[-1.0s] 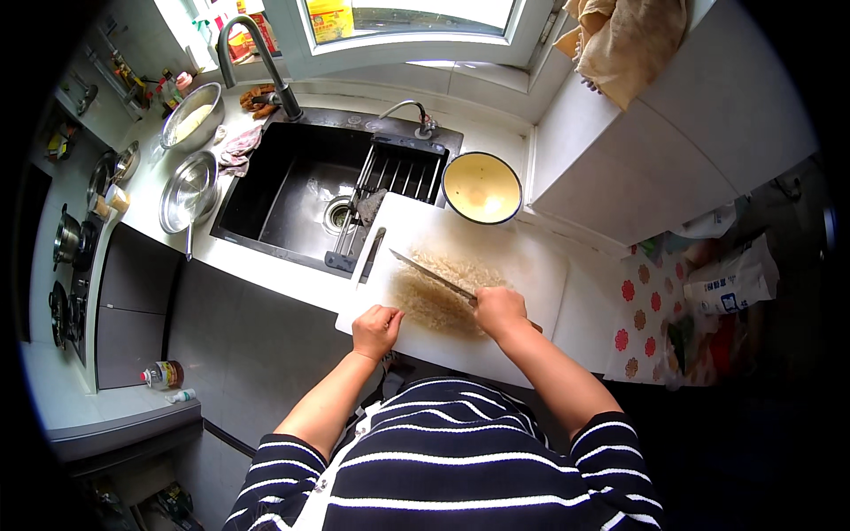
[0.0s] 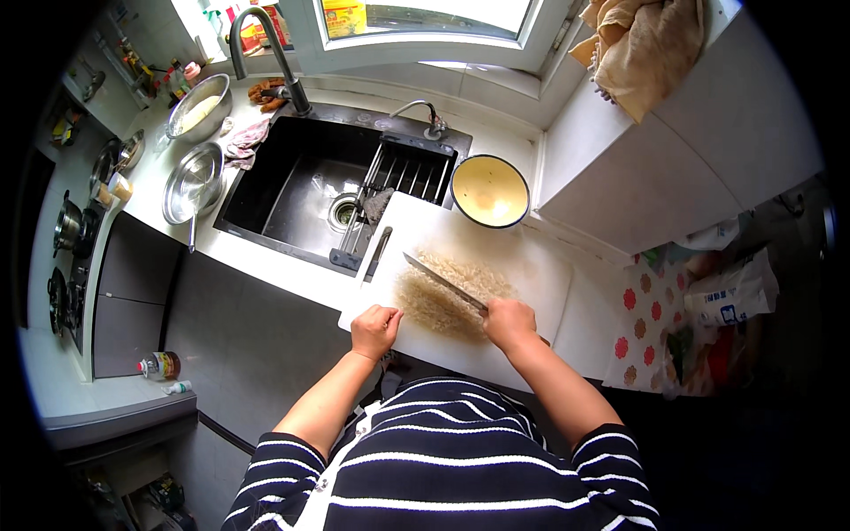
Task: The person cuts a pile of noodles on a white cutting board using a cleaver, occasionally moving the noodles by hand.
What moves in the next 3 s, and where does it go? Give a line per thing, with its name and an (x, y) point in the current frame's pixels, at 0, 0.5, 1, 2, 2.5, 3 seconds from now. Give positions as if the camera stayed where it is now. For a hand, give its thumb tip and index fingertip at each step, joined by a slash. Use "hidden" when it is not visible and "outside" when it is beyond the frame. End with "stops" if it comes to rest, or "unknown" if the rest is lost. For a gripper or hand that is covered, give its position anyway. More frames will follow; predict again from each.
metal cleaver: (460, 293) (455, 296) (450, 297) (448, 298) (450, 302) (477, 312)
right hand: (488, 317)/(489, 316) (487, 321)/(484, 318) (484, 321)/(480, 319) (481, 322)/(478, 320) (478, 325)/(480, 323) (504, 331)/(505, 331)

